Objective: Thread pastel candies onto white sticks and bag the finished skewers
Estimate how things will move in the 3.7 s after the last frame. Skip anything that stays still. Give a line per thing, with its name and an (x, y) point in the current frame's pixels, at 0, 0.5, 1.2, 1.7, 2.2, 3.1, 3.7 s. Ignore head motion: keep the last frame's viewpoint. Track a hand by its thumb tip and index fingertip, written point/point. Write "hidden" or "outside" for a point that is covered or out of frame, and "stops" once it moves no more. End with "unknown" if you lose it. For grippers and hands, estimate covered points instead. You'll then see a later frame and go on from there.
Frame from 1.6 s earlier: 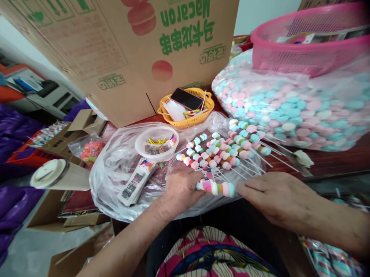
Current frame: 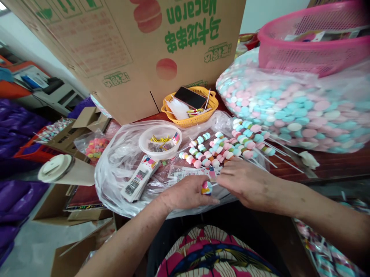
pastel candy skewer: (206, 189) (196, 191) (185, 211) (191, 196) (183, 205) (195, 178) (195, 185)
clear printed candy wrapper: (205, 189) (199, 190) (181, 215) (187, 201) (182, 207) (197, 177) (199, 183)
left hand: (220, 202)/(217, 191) (192, 209)/(195, 202) (211, 224)/(205, 210) (201, 209)/(204, 199) (203, 201)/(200, 180) (195, 188)/(193, 175) (206, 201)/(201, 183)
right hand: (227, 186)/(224, 191) (232, 173)/(241, 185) (216, 192)/(217, 200) (206, 186)/(211, 194) (201, 188)/(198, 195) (202, 180)/(204, 187) (222, 153)/(221, 149)

